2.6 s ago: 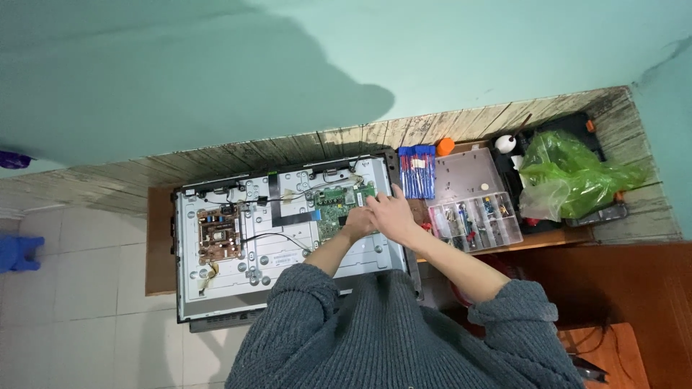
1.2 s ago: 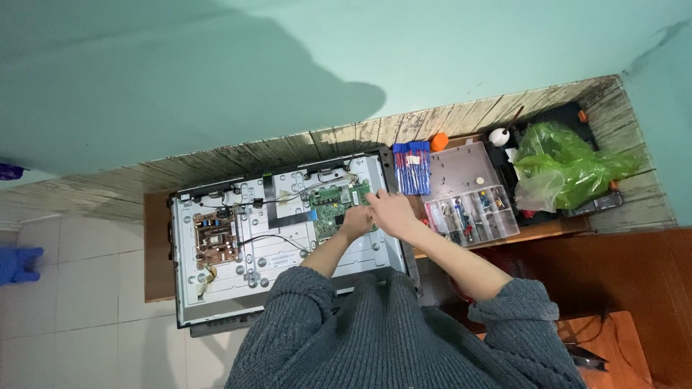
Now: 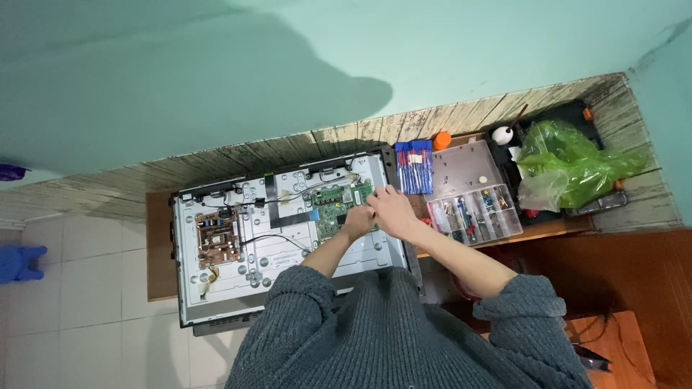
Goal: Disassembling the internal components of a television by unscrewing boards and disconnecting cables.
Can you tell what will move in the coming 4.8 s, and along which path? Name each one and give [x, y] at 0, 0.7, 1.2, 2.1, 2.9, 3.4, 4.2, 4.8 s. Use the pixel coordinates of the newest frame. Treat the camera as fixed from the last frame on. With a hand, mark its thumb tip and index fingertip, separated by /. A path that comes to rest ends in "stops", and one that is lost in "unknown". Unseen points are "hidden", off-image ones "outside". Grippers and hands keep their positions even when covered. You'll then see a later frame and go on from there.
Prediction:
right hand: [376, 211]/[374, 207] [368, 211]/[368, 205] [361, 213]/[370, 211] [373, 204]/[368, 199] [365, 211]/[366, 204] [371, 212]/[367, 211] [393, 220]/[389, 213] [413, 229]/[412, 222]

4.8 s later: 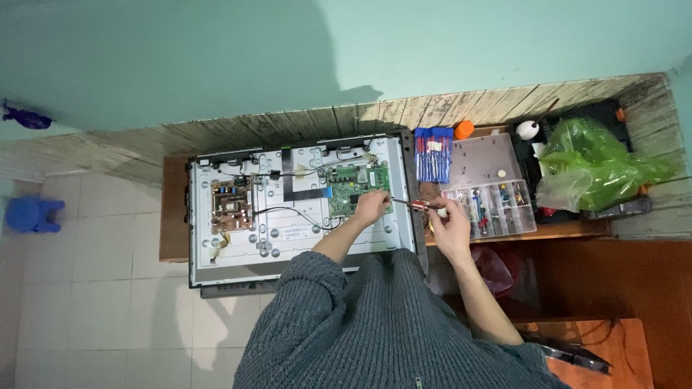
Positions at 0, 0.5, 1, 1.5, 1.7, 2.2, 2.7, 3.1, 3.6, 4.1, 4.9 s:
red-handled screwdriver: [417, 204] [408, 207] [384, 204] [351, 221] [337, 220] [329, 217] [380, 193] [379, 186] [394, 179] [402, 181] [394, 185]
left hand: [388, 202]/[387, 202] [378, 204]/[380, 201] [361, 194]/[362, 193] [330, 200]/[331, 197] [311, 201]/[312, 197] [298, 201]/[300, 199] [326, 201]/[320, 188] [334, 199]/[321, 185] [326, 200]/[317, 192] [323, 201]/[314, 194] [324, 206]/[321, 195]
right hand: [430, 212]/[430, 205] [427, 205]/[429, 199] [404, 205]/[406, 196] [362, 224]/[363, 228] [346, 226]/[348, 227] [334, 226]/[335, 227] [370, 206]/[376, 206] [371, 201]/[379, 201] [378, 193]/[386, 192] [389, 196]/[395, 191] [383, 201]/[389, 194]

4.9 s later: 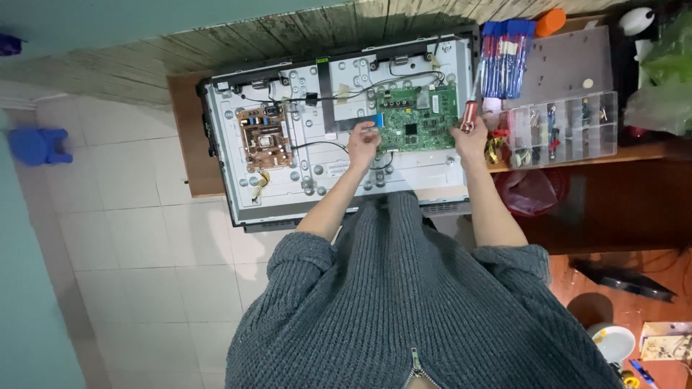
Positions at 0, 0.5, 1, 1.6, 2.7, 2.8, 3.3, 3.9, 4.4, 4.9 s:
red-handled screwdriver: [470, 109] [456, 118] [367, 143] [345, 139] [349, 136] stops
left hand: [379, 137]/[375, 124] [381, 137]/[379, 127] [360, 132]/[356, 130] [351, 139]/[337, 131] [438, 81]/[429, 82] [439, 80]/[430, 82] [439, 77]/[434, 82] [438, 87]/[441, 61] [435, 81]/[431, 68] [432, 83]/[432, 57]
right hand: [453, 129]/[461, 120] [438, 134]/[449, 131] [363, 160]/[371, 153] [389, 144]/[388, 136] [440, 94]/[439, 87] [441, 90]/[440, 83] [445, 83]/[443, 77] [437, 75]/[439, 77] [434, 80]/[438, 81] [432, 76]/[438, 76]

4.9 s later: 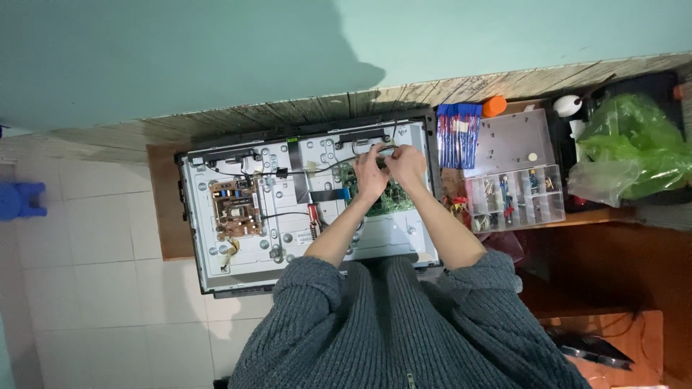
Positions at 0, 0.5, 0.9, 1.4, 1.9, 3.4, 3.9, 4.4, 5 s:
left hand: [386, 166]/[384, 145] [387, 162]/[386, 153] [388, 161]/[385, 158] [393, 159]/[388, 156] [391, 160]/[387, 157] [381, 163]/[378, 151] [390, 157]/[388, 149] [393, 151]/[391, 151] [391, 149]/[391, 150]
right hand: [386, 158]/[392, 158] [390, 156]/[393, 158] [390, 154]/[394, 155] [392, 157]/[394, 156] [402, 151]/[403, 155] [401, 146]/[403, 149] [407, 147]/[404, 147] [408, 148]/[404, 158] [396, 146]/[396, 148]

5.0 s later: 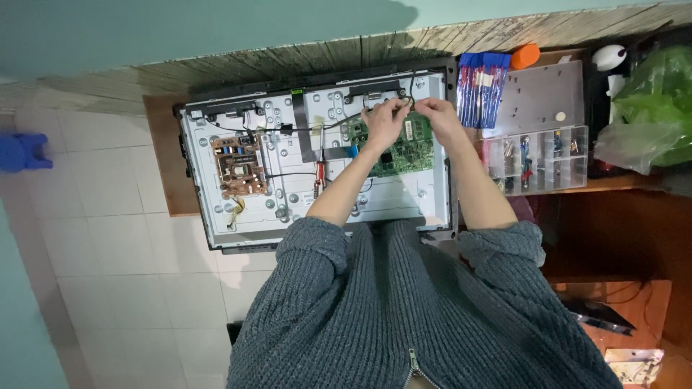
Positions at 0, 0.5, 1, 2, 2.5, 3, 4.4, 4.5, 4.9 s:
right hand: [412, 103]/[411, 105] [419, 98]/[412, 100] [421, 99]/[416, 100] [425, 103]/[419, 105] [424, 103]/[419, 104] [422, 104]/[424, 100] [411, 111]/[424, 111] stops

